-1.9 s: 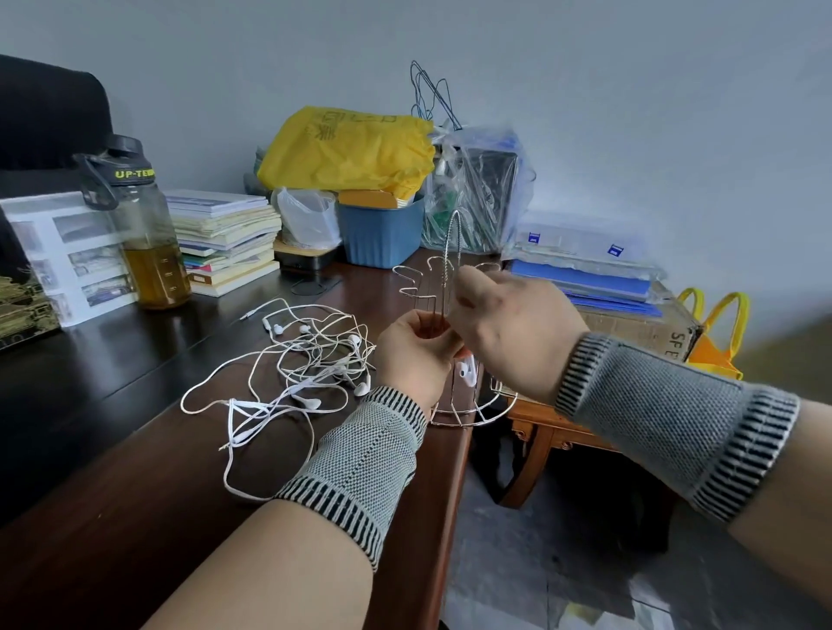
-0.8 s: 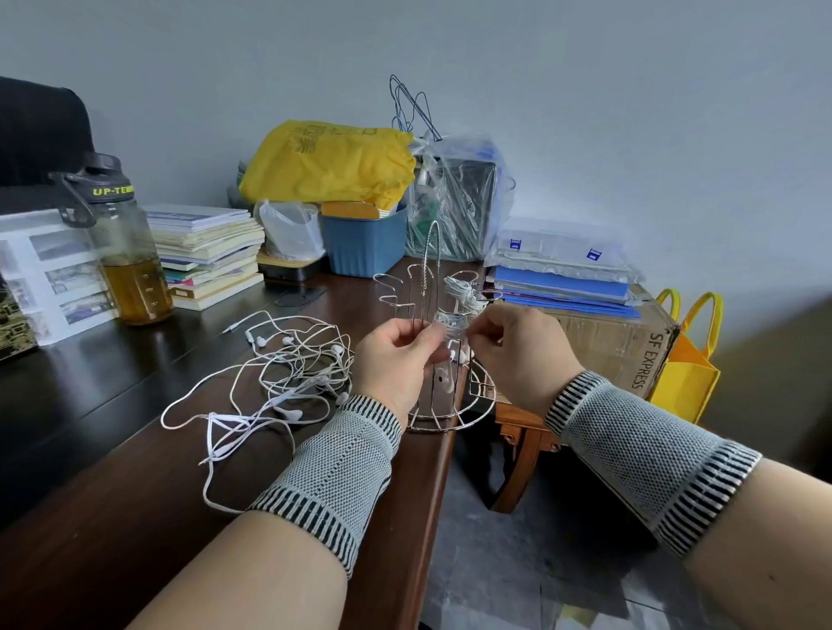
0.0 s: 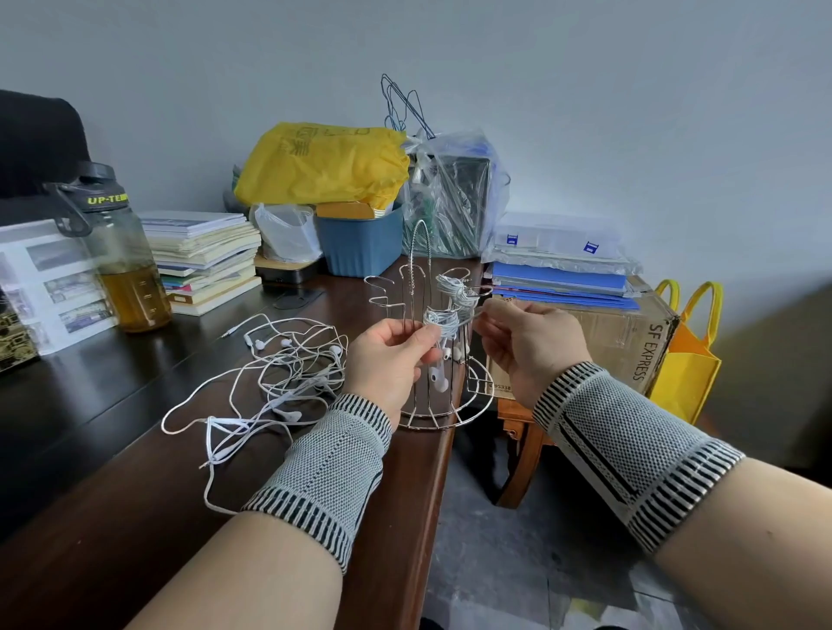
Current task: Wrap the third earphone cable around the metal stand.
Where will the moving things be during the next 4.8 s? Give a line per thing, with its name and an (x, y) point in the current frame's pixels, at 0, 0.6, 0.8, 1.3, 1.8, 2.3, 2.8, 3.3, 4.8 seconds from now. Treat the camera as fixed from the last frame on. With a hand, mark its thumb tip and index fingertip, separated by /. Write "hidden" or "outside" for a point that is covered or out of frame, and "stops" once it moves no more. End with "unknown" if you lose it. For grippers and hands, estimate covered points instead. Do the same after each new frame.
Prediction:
left hand: (437, 326)/(428, 328) (438, 327)/(428, 328) (438, 327)/(427, 328) (442, 318)/(427, 328) (426, 321)/(425, 326) (427, 320)/(427, 327) (432, 323)/(426, 327) (433, 324)/(420, 322) (427, 297)/(425, 316)
right hand: (483, 303)/(493, 305) (451, 285)/(450, 282) (442, 290)/(433, 286) (430, 310)/(424, 309) (437, 307)/(426, 316) (437, 305)/(422, 311) (437, 309)/(426, 309) (432, 303)/(424, 302) (433, 303)/(431, 336)

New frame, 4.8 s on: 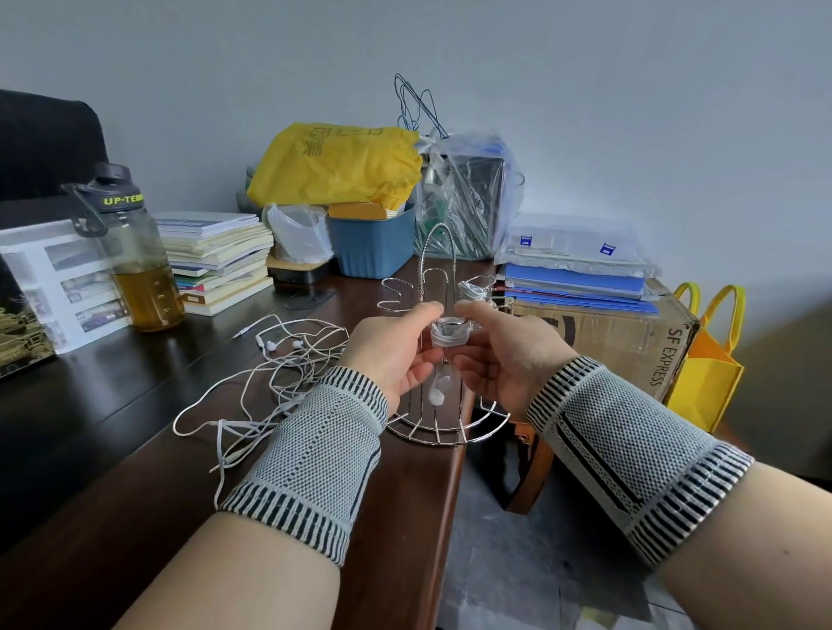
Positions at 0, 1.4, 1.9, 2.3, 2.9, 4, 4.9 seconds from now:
metal wire stand: (442, 348) (438, 351) (438, 351) (438, 350) (437, 348) (432, 341) (421, 328)
white wired earphones: (450, 335) (447, 330) (441, 333) (447, 330) (448, 326) (448, 326) (438, 315)
left hand: (441, 300)/(439, 320) (438, 327)/(437, 333) (428, 321)/(432, 342) (426, 320)/(428, 345) (420, 290)/(412, 334) (421, 349)/(430, 358) (407, 335)/(411, 344)
right hand: (448, 306)/(446, 341) (449, 320)/(443, 308) (434, 317)/(439, 311) (458, 311)/(449, 304) (479, 301)/(466, 339) (444, 371)/(438, 361) (423, 347)/(430, 337)

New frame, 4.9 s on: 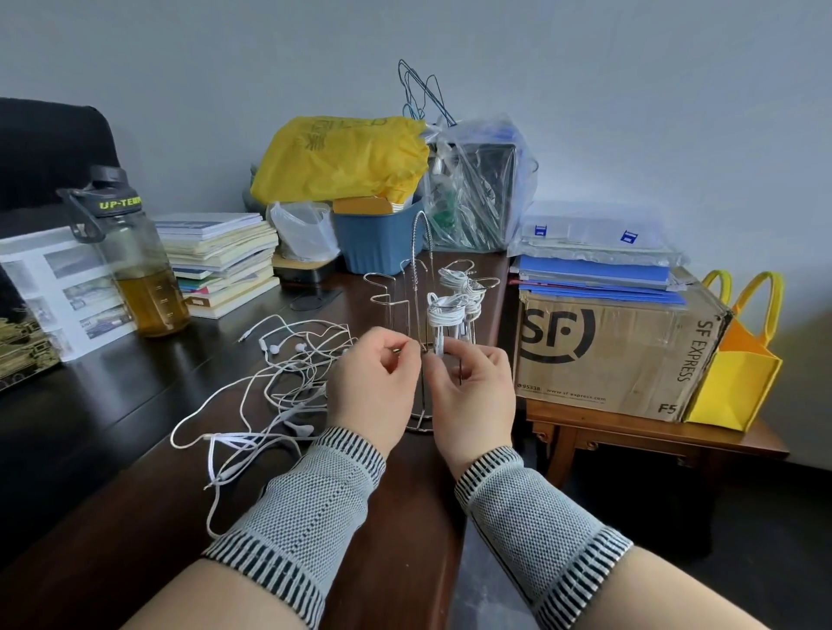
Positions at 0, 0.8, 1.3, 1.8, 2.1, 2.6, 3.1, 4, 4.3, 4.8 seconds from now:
white wired earphones: (445, 316) (446, 315) (446, 314) (445, 316) (446, 316) (442, 312) (438, 313) (440, 295) stops
left hand: (411, 339)/(416, 348) (428, 324)/(423, 303) (444, 335)/(442, 322) (442, 332)/(439, 319) (444, 332)/(441, 318) (439, 325)/(439, 316) (422, 347)/(429, 336) (410, 337)/(414, 353) (380, 366)/(393, 386) (380, 363)/(395, 370)
right hand: (429, 351)/(437, 339) (429, 343)/(428, 341) (440, 348)/(439, 364) (440, 358)/(435, 377) (437, 353)/(437, 362) (462, 318)/(464, 285) (424, 353)/(437, 355) (409, 399)/(423, 410) (414, 396)/(428, 403) (409, 401)/(424, 384)

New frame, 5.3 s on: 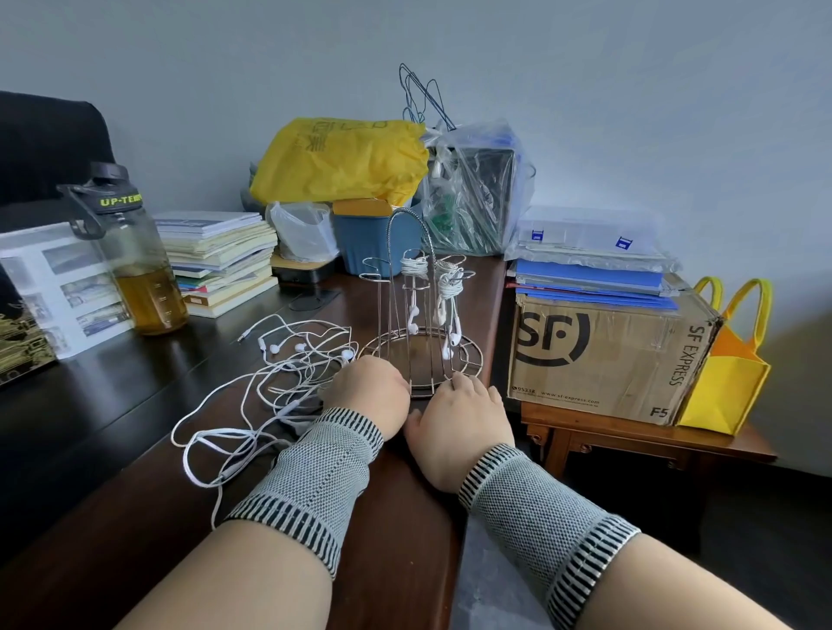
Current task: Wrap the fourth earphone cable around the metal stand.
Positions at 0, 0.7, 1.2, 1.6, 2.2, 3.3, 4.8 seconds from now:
white wired earphones: (296, 361) (296, 361) (277, 357) (312, 367) (312, 375) (305, 376) (329, 387)
left hand: (395, 384)/(406, 388) (386, 389)/(415, 388) (355, 342)/(383, 328) (275, 380)/(293, 376) (292, 426)/(304, 407) (234, 379)/(233, 381) (322, 395)/(322, 396)
right hand: (416, 402)/(446, 382) (415, 403)/(438, 391) (402, 399)/(391, 355) (371, 385)/(347, 385) (350, 395)/(331, 398) (378, 378)/(379, 392) (417, 354)/(435, 370)

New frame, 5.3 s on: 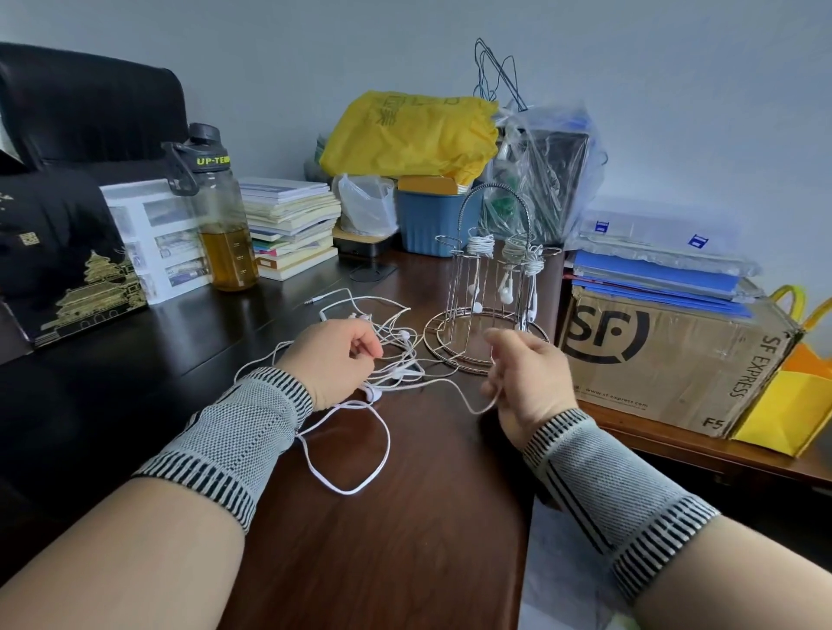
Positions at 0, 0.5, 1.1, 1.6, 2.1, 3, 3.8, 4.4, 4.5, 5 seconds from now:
white wired earphones: (393, 357) (388, 351) (389, 349) (378, 330) (397, 340) (412, 344) (450, 353) (479, 356) (474, 356) (465, 313)
left hand: (362, 355)/(382, 358) (332, 328)/(363, 333) (350, 325)/(356, 335) (350, 250)/(357, 254) (418, 280)/(414, 277) (427, 291)/(419, 280) (427, 315)/(440, 297) (483, 309)/(490, 321) (479, 306)/(492, 318) (417, 271)/(428, 290)
right hand: (482, 334)/(494, 348) (467, 370)/(489, 394) (524, 339)/(536, 369) (489, 361)/(507, 387) (474, 337)/(489, 372) (421, 323)/(430, 325) (494, 307)/(491, 323) (522, 303)/(520, 291) (467, 324)/(468, 313) (510, 340)/(510, 350)

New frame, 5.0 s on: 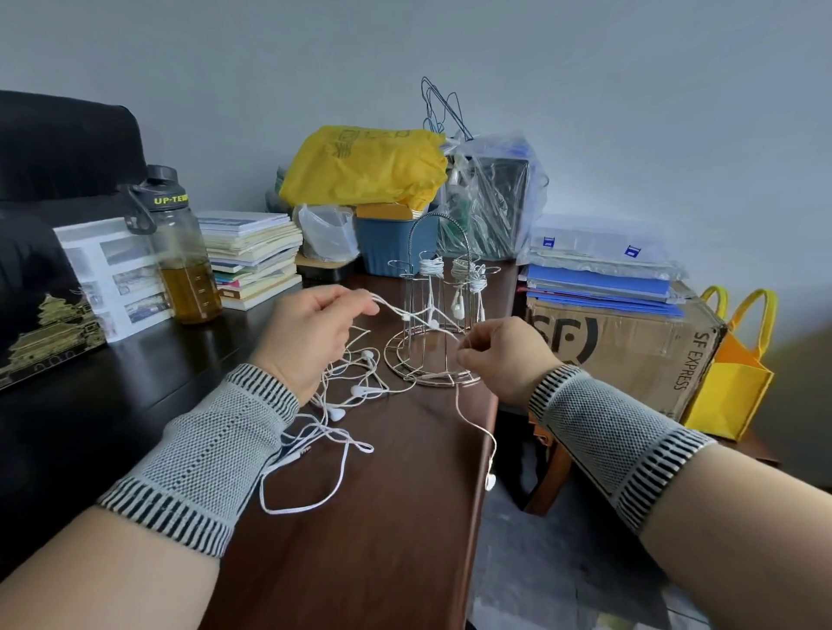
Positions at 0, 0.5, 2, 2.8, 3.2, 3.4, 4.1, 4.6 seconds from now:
white wired earphones: (413, 331) (400, 363) (424, 325) (405, 319) (393, 320) (397, 324) (443, 340) (415, 328)
left hand: (365, 296)/(375, 314) (387, 366)/(385, 330) (400, 283)/(417, 296) (335, 250)/(351, 251) (368, 281)/(383, 286) (349, 282)/(366, 290) (444, 349)/(424, 357) (359, 331)/(356, 337)
right hand: (458, 353)/(458, 362) (407, 350)/(414, 365) (470, 265)/(461, 266) (437, 354)/(449, 364) (419, 298)/(416, 301) (437, 302)/(433, 309) (471, 298)/(461, 309) (477, 286)/(469, 293)

